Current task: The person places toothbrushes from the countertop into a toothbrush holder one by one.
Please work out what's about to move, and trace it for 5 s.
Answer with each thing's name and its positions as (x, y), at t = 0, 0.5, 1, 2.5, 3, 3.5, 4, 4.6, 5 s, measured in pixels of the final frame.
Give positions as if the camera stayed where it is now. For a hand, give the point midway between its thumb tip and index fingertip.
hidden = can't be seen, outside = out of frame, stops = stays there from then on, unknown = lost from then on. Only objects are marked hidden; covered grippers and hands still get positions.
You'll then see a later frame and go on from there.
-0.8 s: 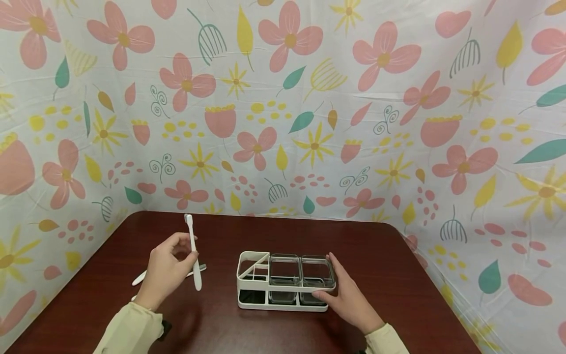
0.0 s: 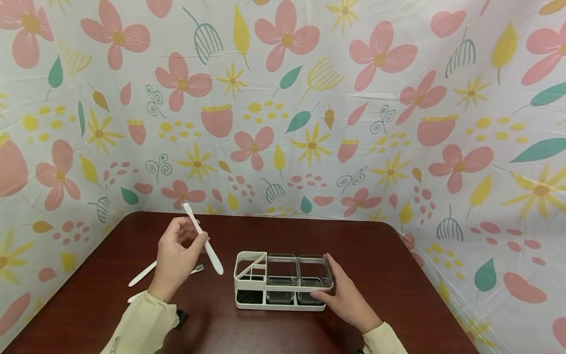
white toothbrush: (203, 239) (219, 235) (236, 239) (255, 257) (255, 261) stops
left hand: (213, 229) (227, 227) (244, 232) (266, 252) (265, 255) stops

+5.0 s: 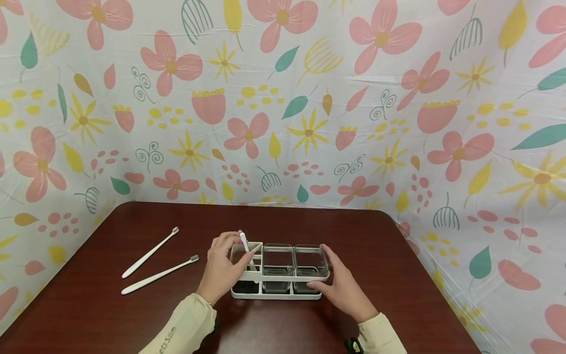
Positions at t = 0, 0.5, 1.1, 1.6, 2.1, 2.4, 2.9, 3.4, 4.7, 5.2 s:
left hand: (260, 249) (251, 239) (237, 243) (220, 247) (190, 256) (177, 258) (175, 263) (175, 271) stops

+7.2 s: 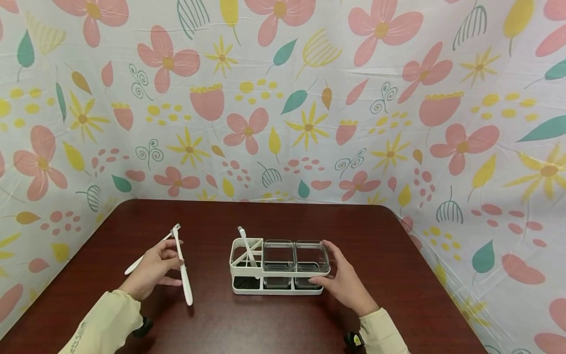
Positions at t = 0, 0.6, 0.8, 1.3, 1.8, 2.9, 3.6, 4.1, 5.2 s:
white toothbrush: (182, 265) (185, 259) (189, 257) (192, 253) (194, 245) (218, 234) (230, 237) (237, 244) (243, 251)
left hand: (193, 250) (193, 244) (195, 240) (196, 234) (196, 230) (219, 223) (233, 229) (241, 234) (251, 244)

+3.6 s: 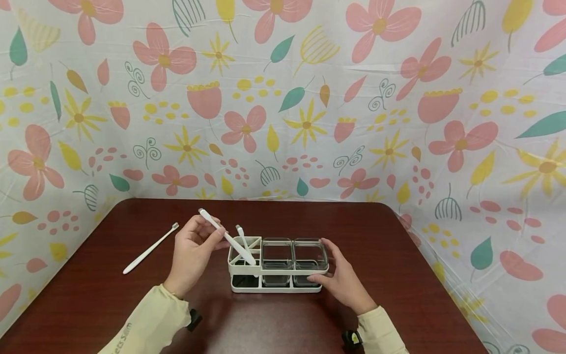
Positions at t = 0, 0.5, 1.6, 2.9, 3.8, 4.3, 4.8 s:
white toothbrush: (227, 236) (235, 242) (241, 249) (245, 256) stops
left hand: (231, 228) (238, 233) (249, 243) (254, 250) stops

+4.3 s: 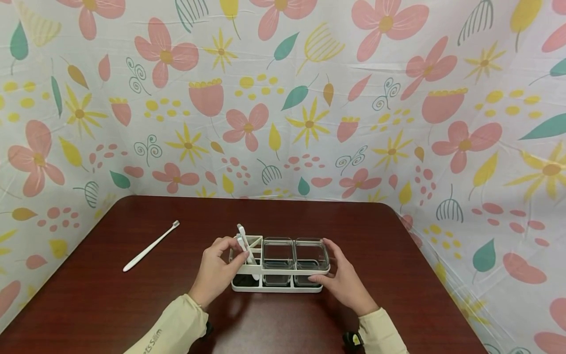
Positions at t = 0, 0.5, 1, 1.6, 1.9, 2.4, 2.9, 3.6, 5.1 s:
left hand: (256, 253) (254, 250) (237, 231) (210, 221) (199, 217) (183, 220) (171, 230) (166, 240) (168, 242)

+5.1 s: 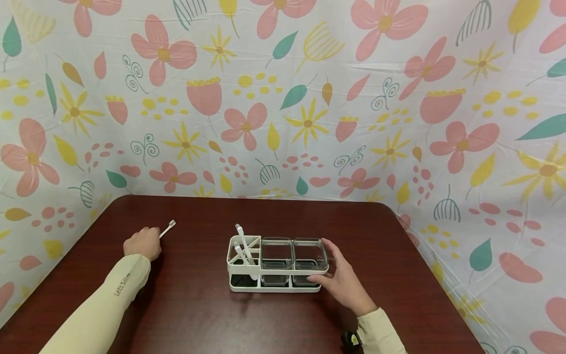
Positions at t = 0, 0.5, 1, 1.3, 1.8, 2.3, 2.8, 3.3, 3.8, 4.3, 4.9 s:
white toothbrush: (149, 247) (151, 243) (161, 237) (172, 237) (181, 233) (191, 236) (198, 235) (199, 222) (207, 218) (221, 227) (233, 237)
left hand: (165, 242) (165, 240) (174, 236) (185, 232) (191, 227) (201, 231) (205, 222) (201, 213) (210, 213) (231, 224) (243, 235)

